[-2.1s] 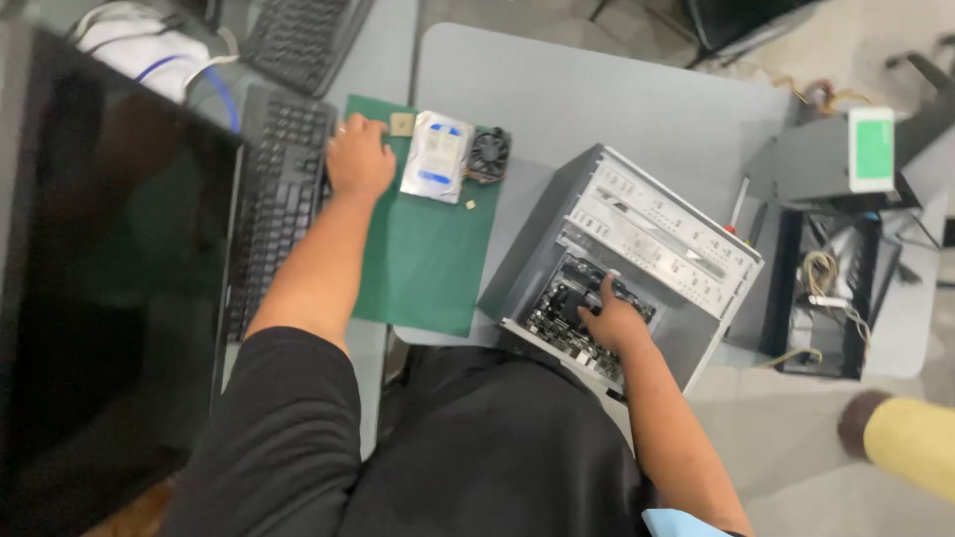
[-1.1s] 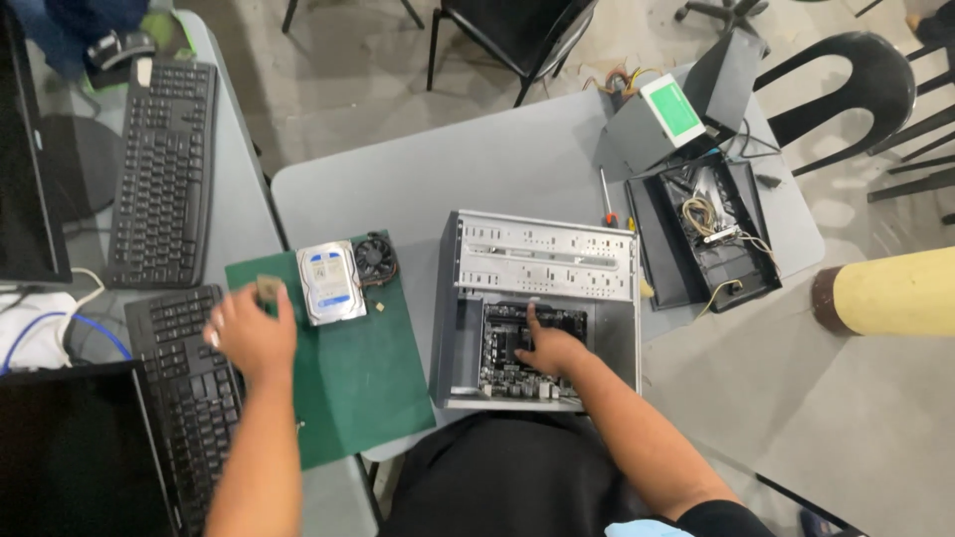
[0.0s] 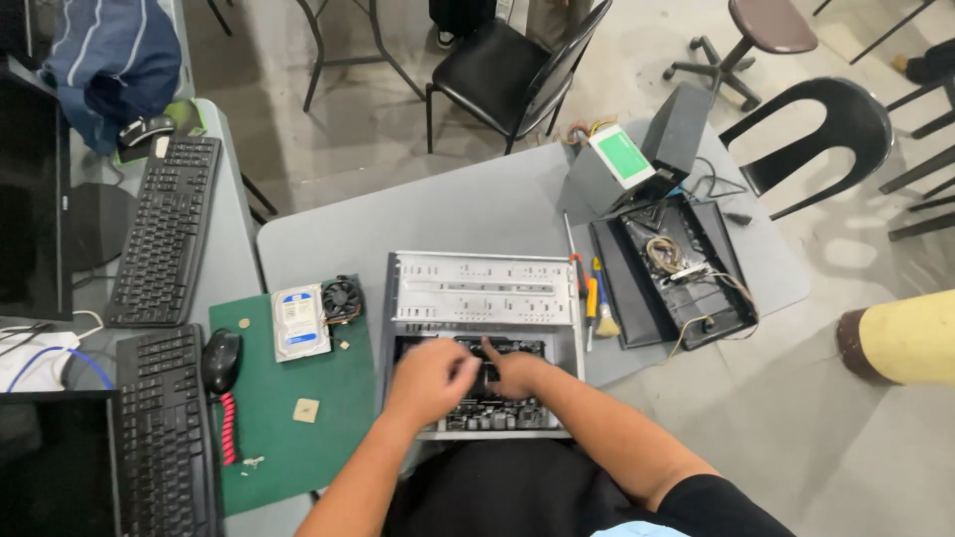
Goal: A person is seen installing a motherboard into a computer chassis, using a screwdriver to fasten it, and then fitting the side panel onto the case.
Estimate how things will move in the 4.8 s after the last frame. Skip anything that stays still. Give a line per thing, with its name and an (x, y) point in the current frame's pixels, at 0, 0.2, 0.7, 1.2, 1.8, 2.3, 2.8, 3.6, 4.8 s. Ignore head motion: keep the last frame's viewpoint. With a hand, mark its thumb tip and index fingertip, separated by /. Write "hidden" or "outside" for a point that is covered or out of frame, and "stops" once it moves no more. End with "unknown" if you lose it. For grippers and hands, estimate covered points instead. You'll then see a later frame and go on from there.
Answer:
orange and black screwdriver: (576, 261) (576, 261) (576, 261) (576, 261) (576, 261) (576, 261) (576, 261) (581, 265) (612, 305)
black motherboard: (489, 388) (501, 384) (511, 383) (511, 377) (509, 381) (516, 372) (511, 378) (512, 376) (497, 376)
left hand: (476, 361)/(468, 366) (501, 362)/(486, 346) (505, 358)/(495, 333) (507, 357)/(496, 327) (512, 363)/(494, 333) (522, 358)/(494, 332) (505, 359)/(491, 334) (505, 372)/(489, 335) (283, 393)/(293, 396)
right hand: (488, 382)/(485, 343) (497, 379)/(491, 341) (515, 366)/(507, 332) (577, 348)/(590, 348) (585, 327)/(587, 337) (590, 305)/(579, 313) (599, 319)/(601, 320) (592, 291)/(584, 283) (641, 297)/(623, 318)

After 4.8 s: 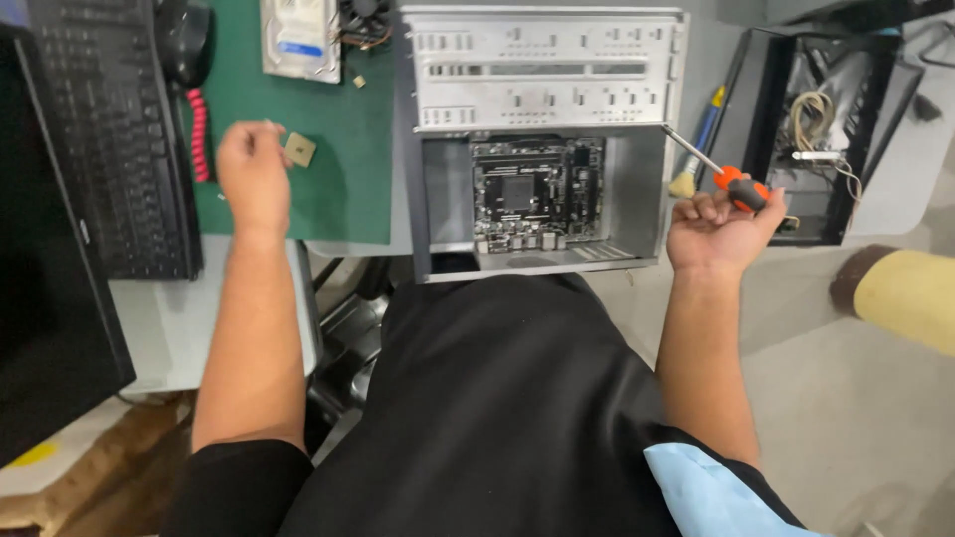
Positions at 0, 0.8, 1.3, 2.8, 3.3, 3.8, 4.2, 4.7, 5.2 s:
orange and black screwdriver: (724, 176) (645, 210) (617, 184) (583, 182) (573, 188) (575, 185) (580, 181) (627, 172) (720, 180)
left hand: (265, 129)/(279, 137) (262, 142)/(265, 148) (233, 217)/(221, 214) (226, 203)/(220, 194) (245, 200)/(244, 204) (261, 209)/(259, 212) (350, 189)/(345, 192) (493, 150)/(501, 189) (538, 133)/(533, 200)
right hand: (779, 188)/(738, 204) (697, 226)/(665, 214) (670, 189)/(637, 185) (664, 154)/(625, 168) (646, 154)/(634, 194) (649, 154)/(622, 177) (662, 150)/(620, 164) (751, 161)/(696, 168) (885, 224)/(821, 184)

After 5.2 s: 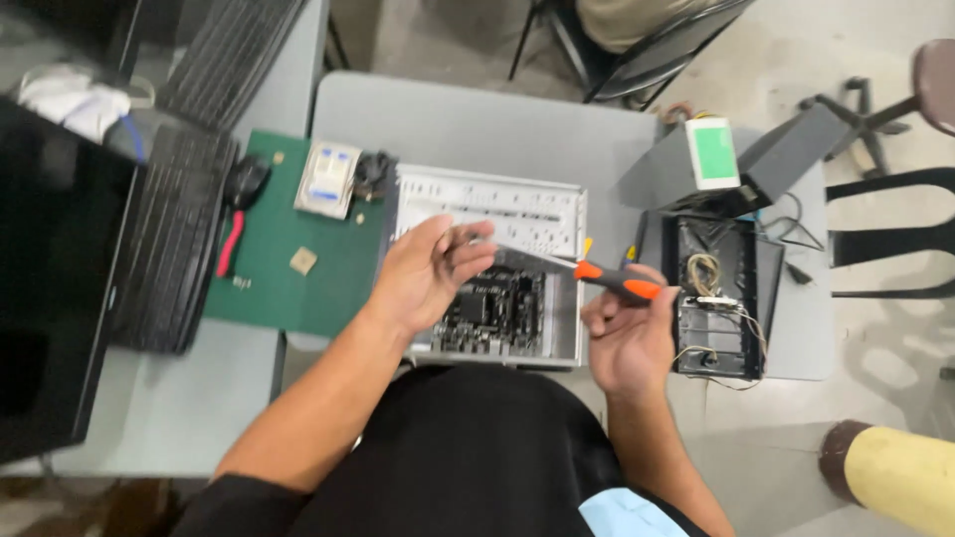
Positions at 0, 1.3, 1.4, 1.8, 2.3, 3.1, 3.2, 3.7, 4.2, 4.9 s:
orange and black screwdriver: (585, 272) (536, 277) (536, 279) (510, 293) (520, 293) (516, 299) (510, 297) (466, 266) (459, 262) (444, 257)
black motherboard: (489, 312) (489, 312) (489, 312) (489, 312) (489, 312) (482, 304) (481, 304) (474, 302) stops
small silver screw: (475, 239) (410, 260) (408, 268) (420, 264) (439, 270) (455, 275) (450, 273) hidden hidden hidden
left hand: (446, 217)/(440, 254) (404, 246)/(403, 276) (405, 250)/(402, 279) (414, 252)/(422, 275) (462, 272)/(461, 292) (464, 315)/(438, 279) (463, 318)/(438, 284) (457, 321)/(436, 284) (453, 336)/(436, 300) (449, 334)/(435, 300)
right hand: (680, 293)/(638, 268) (624, 288)/(587, 264) (628, 289)/(591, 267) (570, 318)/(553, 288) (579, 307)/(557, 288) (564, 313)/(552, 299) (558, 308)/(546, 296) (497, 273)/(496, 263) (488, 269)/(486, 260) (459, 264)/(465, 251)

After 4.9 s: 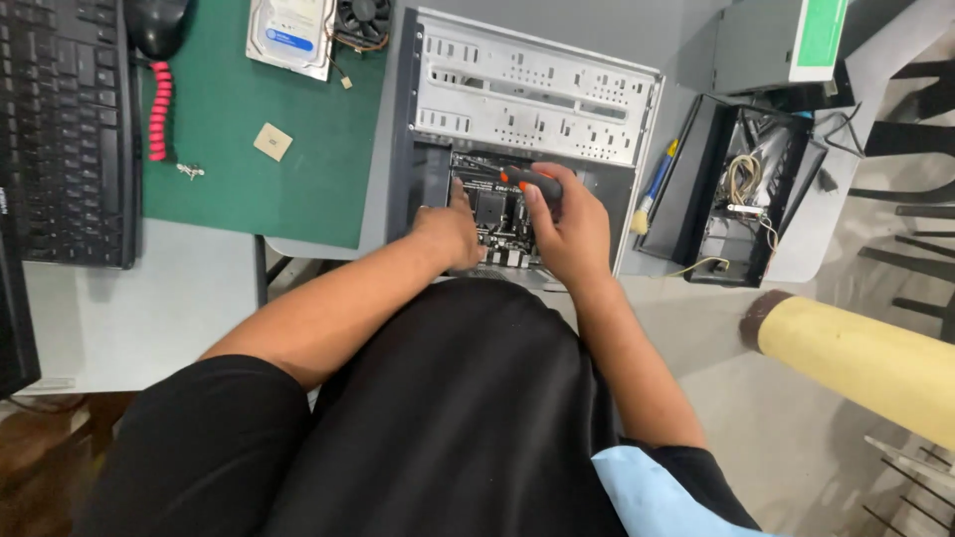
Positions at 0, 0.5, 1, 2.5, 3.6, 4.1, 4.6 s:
orange and black screwdriver: (506, 176) (496, 172) (479, 167) (488, 156) (475, 156) (476, 168) (483, 162)
black motherboard: (503, 212) (500, 213) (495, 235) stops
left hand: (484, 252)/(462, 205) (482, 263)/(461, 203) (480, 261)/(461, 203) (494, 248)/(473, 197) (470, 174)/(483, 155) (483, 176)/(486, 160) (476, 171)/(488, 160)
right hand: (529, 190)/(533, 168) (518, 182)/(524, 165) (486, 183)/(495, 158) (477, 156)/(525, 167) (459, 174)/(501, 144) (460, 183)/(504, 153) (486, 190)/(507, 156)

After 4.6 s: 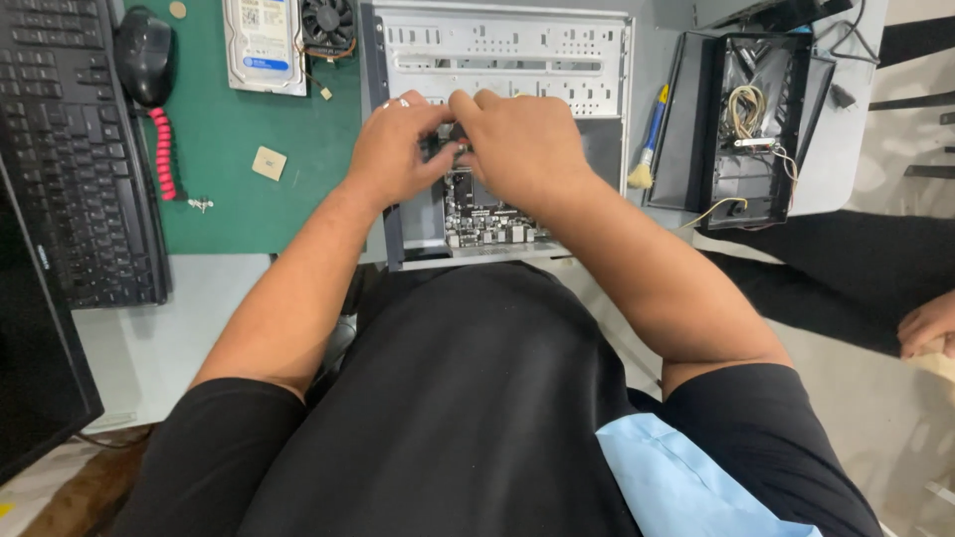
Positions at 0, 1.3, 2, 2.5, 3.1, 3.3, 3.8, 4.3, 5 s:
left hand: (452, 145)/(462, 132) (471, 157)/(455, 128) (457, 140)/(451, 133) (463, 145)/(459, 135) (458, 151)/(448, 125) (453, 145)/(454, 124) (451, 140)/(454, 126) (453, 152)/(455, 121) (454, 157)/(457, 126)
right hand: (465, 162)/(478, 123) (449, 154)/(469, 113) (482, 141)/(475, 128) (481, 140)/(479, 131) (454, 142)/(475, 129) (441, 134)/(485, 135) (445, 137)/(484, 139) (444, 135)/(482, 126) (455, 130)/(479, 139)

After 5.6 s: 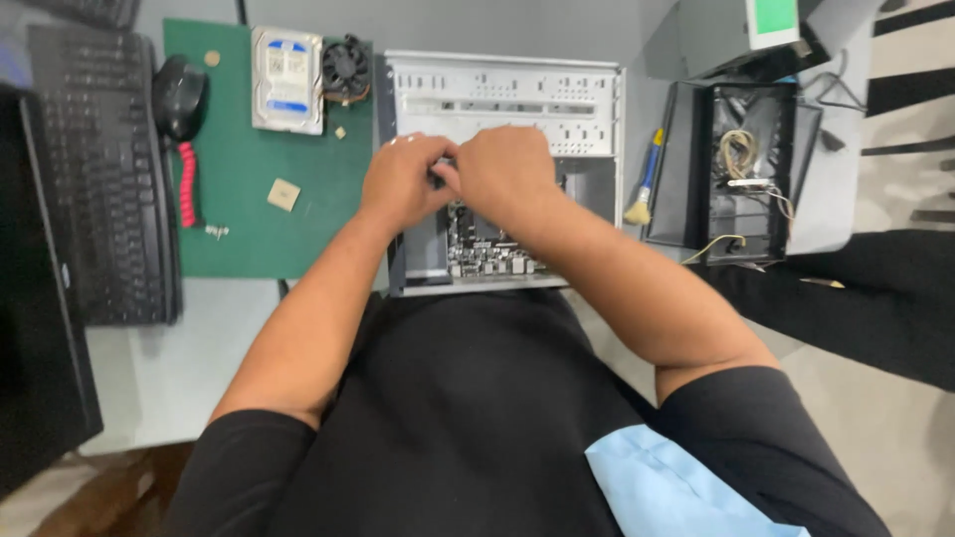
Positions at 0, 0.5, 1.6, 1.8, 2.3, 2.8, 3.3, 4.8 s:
left hand: (461, 182)/(458, 160) (471, 184)/(462, 171) (464, 180)/(481, 159) (457, 180)/(461, 166) (460, 181)/(463, 168) (446, 174)/(468, 165) (401, 205)/(394, 165) (392, 189)/(368, 161)
right hand: (451, 170)/(484, 173) (455, 159)/(519, 189) (453, 158)/(507, 171) (454, 168)/(496, 167) (455, 177)/(503, 175) (450, 169)/(491, 159) (483, 180)/(474, 180) (452, 165)/(491, 148)

